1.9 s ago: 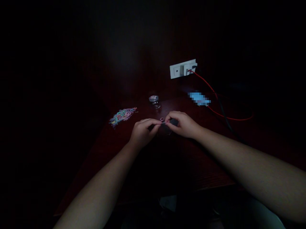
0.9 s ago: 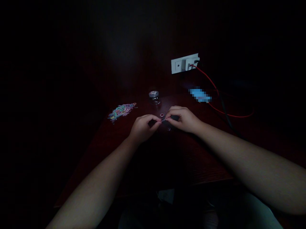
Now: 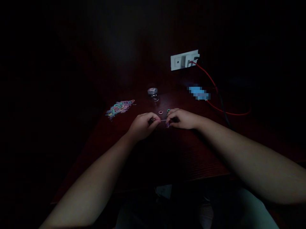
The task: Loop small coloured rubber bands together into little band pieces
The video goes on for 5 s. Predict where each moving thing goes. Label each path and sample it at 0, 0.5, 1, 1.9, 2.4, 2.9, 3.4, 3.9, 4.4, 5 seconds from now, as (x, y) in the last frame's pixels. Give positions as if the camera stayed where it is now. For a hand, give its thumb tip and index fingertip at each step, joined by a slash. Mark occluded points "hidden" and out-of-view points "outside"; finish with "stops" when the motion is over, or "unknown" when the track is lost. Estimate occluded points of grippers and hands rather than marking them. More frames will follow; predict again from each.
right hand: (171, 125)/(166, 125) (170, 123)/(162, 122) (168, 124)/(166, 127) (165, 121)/(165, 123) stops

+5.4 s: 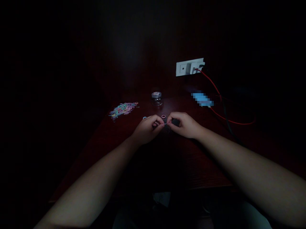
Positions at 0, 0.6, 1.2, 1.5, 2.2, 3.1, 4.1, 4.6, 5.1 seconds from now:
small purple band piece: (165, 125) (166, 125) (167, 125) (169, 128) stops
small blue band piece: hidden hidden hidden hidden hidden hidden (141, 118) (165, 126) (166, 126)
left hand: (164, 125)/(163, 125) (163, 126)/(163, 125) (164, 128)/(164, 127) (163, 127)/(163, 127) (160, 125)/(160, 125) (129, 122)/(120, 121) (141, 118)/(142, 118) (161, 127)/(164, 126) (163, 128)/(165, 125)

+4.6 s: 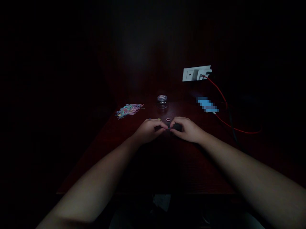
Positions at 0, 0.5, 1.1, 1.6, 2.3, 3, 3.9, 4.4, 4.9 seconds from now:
small blue band piece: (169, 128) (170, 129) (169, 129) (169, 129) (162, 124) (169, 127) stops
left hand: (165, 129)/(168, 129) (167, 131)/(170, 128) (167, 130)/(168, 130) (165, 130)/(167, 130) (161, 125)/(161, 125) (166, 129)/(165, 129) stops
right hand: (172, 130)/(171, 129) (172, 130)/(173, 131) (172, 131)/(171, 131) (172, 131)/(172, 132) (187, 110)/(185, 113) (172, 129)/(169, 127) (172, 129)/(171, 130) stops

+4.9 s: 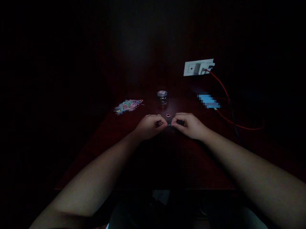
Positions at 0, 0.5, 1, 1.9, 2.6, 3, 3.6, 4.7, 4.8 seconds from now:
small blue band piece: (169, 125) (169, 125) (169, 124) (149, 129) stops
small green band piece: hidden hidden hidden hidden hidden hidden hidden (149, 111) (158, 114)
left hand: (166, 126)/(166, 126) (167, 126)/(167, 126) (166, 126)/(166, 126) (147, 127)/(148, 127) (147, 125)/(149, 124) (138, 116)/(131, 112) (134, 114)/(133, 110) (148, 112)/(148, 109) (157, 116)/(156, 114)

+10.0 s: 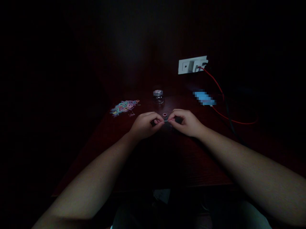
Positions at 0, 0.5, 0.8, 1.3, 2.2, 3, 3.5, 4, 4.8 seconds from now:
small green band piece: (166, 122) (166, 122) (166, 123) (166, 123) (166, 122) (166, 124) (177, 116) hidden hidden
left hand: (163, 123)/(163, 122) (163, 123)/(162, 123) (163, 123)/(163, 124) (162, 124)/(162, 125) (164, 125)/(163, 126) (163, 125)/(162, 126) (162, 126)/(161, 127) (146, 113)/(145, 115) (140, 119)/(136, 117)
right hand: (170, 122)/(169, 123) (169, 122)/(169, 124) (169, 122)/(169, 124) (171, 122)/(169, 122) (169, 122)/(168, 124) (169, 123)/(168, 125) (181, 115)/(179, 117) (166, 123)/(163, 125) (160, 128)/(153, 127)

